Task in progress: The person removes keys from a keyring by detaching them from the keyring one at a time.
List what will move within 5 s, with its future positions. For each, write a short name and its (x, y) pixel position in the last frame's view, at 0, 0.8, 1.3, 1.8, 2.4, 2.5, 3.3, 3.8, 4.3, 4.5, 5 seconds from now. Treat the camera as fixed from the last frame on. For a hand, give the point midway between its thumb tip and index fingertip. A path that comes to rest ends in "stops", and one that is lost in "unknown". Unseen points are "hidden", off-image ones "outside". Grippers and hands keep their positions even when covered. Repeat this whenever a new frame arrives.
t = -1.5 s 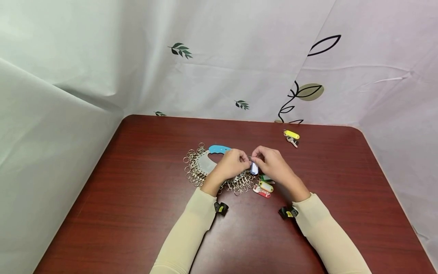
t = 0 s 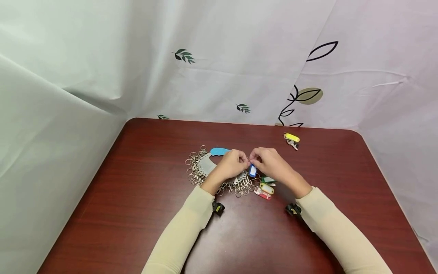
key with blue tag: (253, 171) (254, 170) (257, 169) (257, 170) (270, 160) (272, 159) (289, 147) (309, 151) (301, 152) stops
left hand: (247, 166) (246, 167) (246, 166) (247, 167) (244, 168) (244, 168) (247, 168) (253, 167) (254, 168) (248, 166) (234, 168)
right hand: (249, 161) (250, 159) (249, 159) (249, 161) (250, 163) (250, 163) (288, 144) (311, 147) (295, 144) (291, 145) (274, 153)

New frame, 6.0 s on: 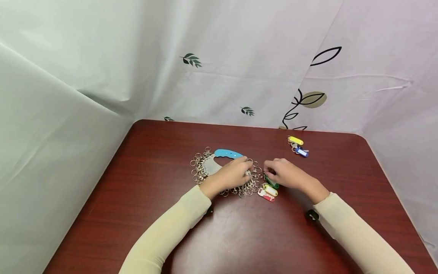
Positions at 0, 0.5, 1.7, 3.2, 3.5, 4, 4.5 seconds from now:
key with green tag: (272, 181) (269, 179) (263, 176) stops
left hand: (249, 176) (256, 178) (253, 170) (253, 168) stops
right hand: (265, 175) (262, 172) (262, 169) (257, 168) stops

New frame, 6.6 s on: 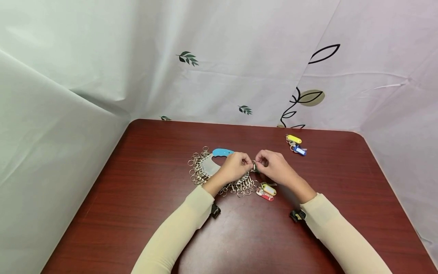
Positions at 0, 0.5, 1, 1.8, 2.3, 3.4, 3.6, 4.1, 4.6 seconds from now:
key with green tag: (257, 169) (257, 168) (257, 171) (256, 170) (258, 172) (309, 156) (313, 160) (318, 161) (302, 159)
left hand: (250, 167) (250, 169) (251, 168) (249, 169) (247, 169) (258, 172) (259, 170) (235, 166) (223, 170)
right hand: (255, 164) (253, 163) (252, 164) (252, 163) (253, 164) (311, 151) (316, 155) (321, 155) (300, 154)

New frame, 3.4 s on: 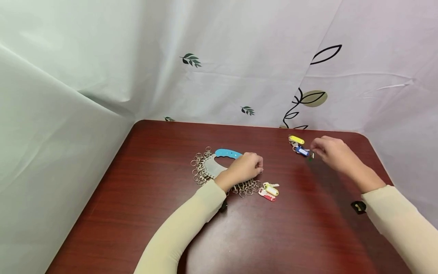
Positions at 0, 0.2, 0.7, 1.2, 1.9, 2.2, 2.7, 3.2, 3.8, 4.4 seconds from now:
key with green tag: (311, 156) (315, 161) (321, 162) (304, 159) stops
key with yellow tag and white label: (272, 190) (272, 190) (272, 190) (272, 190) (272, 190) (272, 190) (268, 188) (265, 184) (262, 180) (259, 176)
left hand: (260, 172) (261, 170) (237, 166) (225, 170) (224, 170) (226, 173) (233, 180) (241, 183) (250, 179) (253, 173)
right hand: (313, 151) (318, 155) (323, 155) (302, 155) (285, 165) (268, 183) (262, 190) (260, 184) (258, 174) (257, 170)

